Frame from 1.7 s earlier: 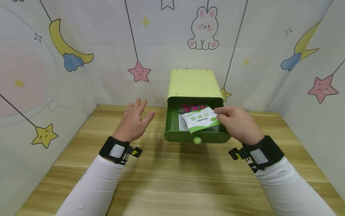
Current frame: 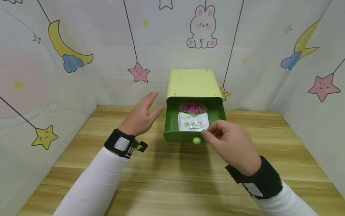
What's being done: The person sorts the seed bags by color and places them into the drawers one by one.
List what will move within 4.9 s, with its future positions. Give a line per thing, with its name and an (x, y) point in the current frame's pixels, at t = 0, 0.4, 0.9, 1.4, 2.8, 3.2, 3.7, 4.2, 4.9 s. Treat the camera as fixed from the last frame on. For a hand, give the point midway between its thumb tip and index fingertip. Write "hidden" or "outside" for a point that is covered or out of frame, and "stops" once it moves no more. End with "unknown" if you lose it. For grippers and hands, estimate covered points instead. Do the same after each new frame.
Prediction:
green drawer with round knob: (196, 131) (196, 131) (197, 130) (196, 130) (195, 116) (195, 114) (195, 112) (195, 106) (195, 105)
left hand: (158, 100) (170, 96) stops
right hand: (202, 134) (196, 147) (196, 147) (197, 146) (193, 128) (193, 125) (194, 122) (194, 118) (190, 114)

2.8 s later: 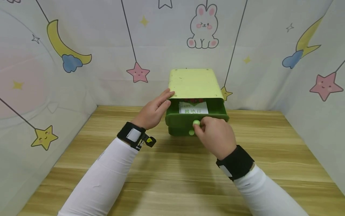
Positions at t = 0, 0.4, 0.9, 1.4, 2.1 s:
green drawer with round knob: (196, 117) (196, 115) (197, 112) (197, 106) (196, 105)
right hand: (195, 129) (195, 126) (196, 123) (195, 118) (192, 114)

